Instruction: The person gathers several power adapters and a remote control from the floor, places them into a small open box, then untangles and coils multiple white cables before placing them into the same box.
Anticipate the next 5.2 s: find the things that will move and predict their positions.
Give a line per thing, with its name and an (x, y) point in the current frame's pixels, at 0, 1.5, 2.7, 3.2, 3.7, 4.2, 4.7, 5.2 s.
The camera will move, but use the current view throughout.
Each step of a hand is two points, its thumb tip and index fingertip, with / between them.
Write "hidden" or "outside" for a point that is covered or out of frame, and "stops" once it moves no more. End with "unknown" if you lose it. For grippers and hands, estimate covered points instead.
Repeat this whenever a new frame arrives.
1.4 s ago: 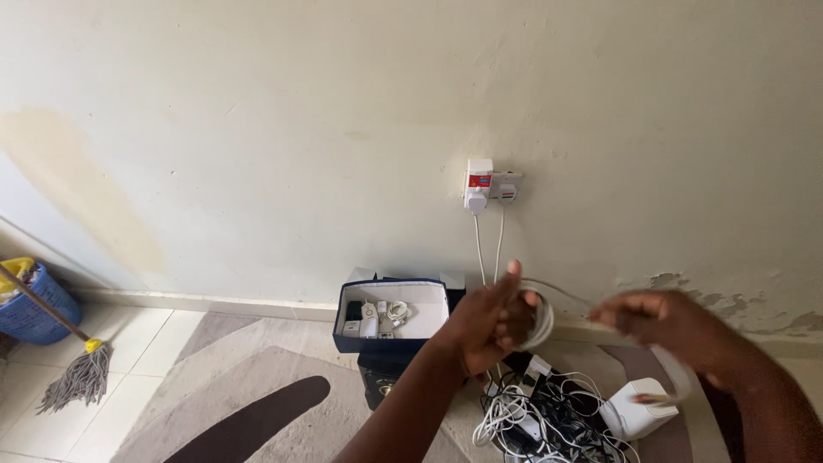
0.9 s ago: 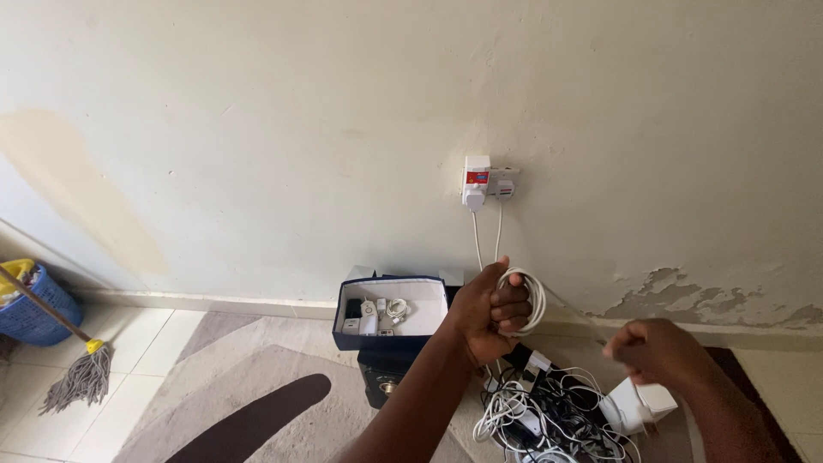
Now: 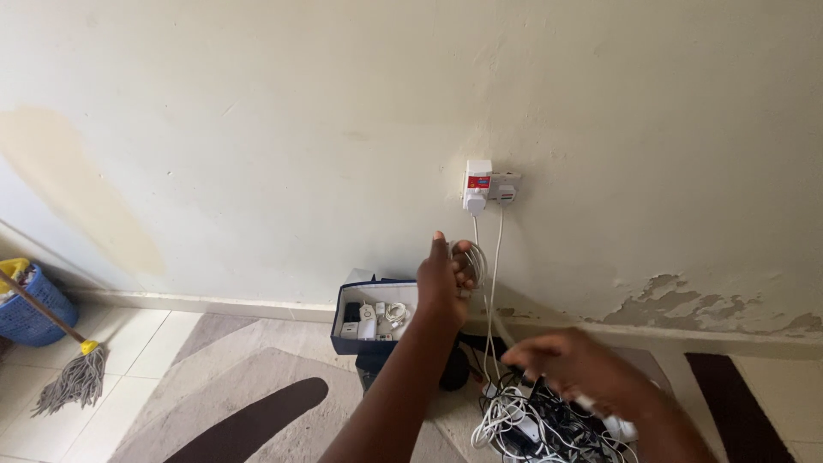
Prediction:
white charging cable: (473, 265) (526, 320) (524, 278) (535, 281) (528, 284) (518, 292) (510, 292) (531, 296)
left hand: (438, 233)/(470, 252) (534, 265)/(524, 309) (541, 246)/(507, 277) (526, 220)/(512, 266) (530, 234)/(514, 270) (518, 244)/(515, 271) (504, 258)/(503, 279) (521, 251)/(525, 284)
right hand: (517, 350)/(512, 363) (562, 279)/(555, 275) (566, 259)/(557, 251) (566, 236)/(561, 228) (556, 270)/(552, 267) (532, 278)/(526, 286) (509, 297)/(511, 282) (578, 280)/(572, 278)

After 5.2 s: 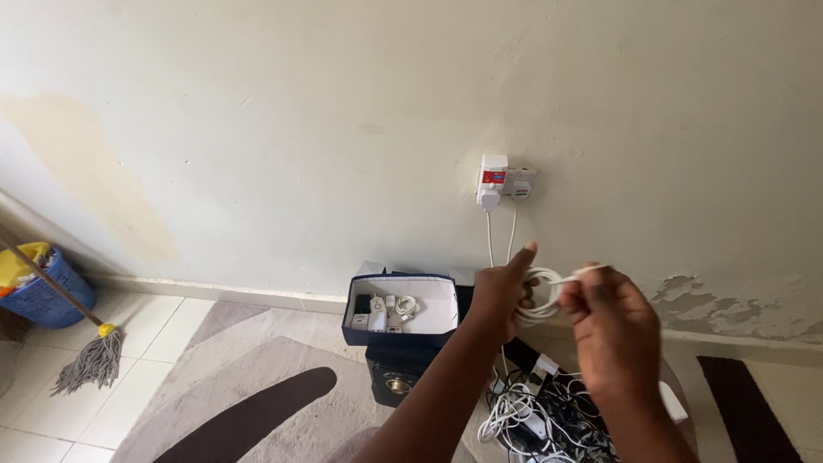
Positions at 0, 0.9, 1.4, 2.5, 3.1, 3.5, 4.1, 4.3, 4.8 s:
white charging cable: (541, 293) (549, 287) (538, 282) (539, 282) (539, 278) (532, 274) (519, 270) (527, 282) (501, 299)
left hand: (532, 247)/(535, 280) (551, 263)/(541, 285) (523, 242)/(525, 272) (529, 260)/(531, 271) (525, 255)/(529, 269) (521, 255)/(526, 266) (518, 252)/(513, 265) (515, 256)/(522, 273) (498, 271)/(503, 284)
right hand: (591, 279)/(584, 276) (633, 264)/(629, 260) (580, 285)/(583, 274) (572, 289)/(568, 290) (570, 277)/(568, 280) (562, 281)/(558, 285) (554, 275)/(560, 271) (556, 268)/(557, 263) (524, 290)/(510, 293)

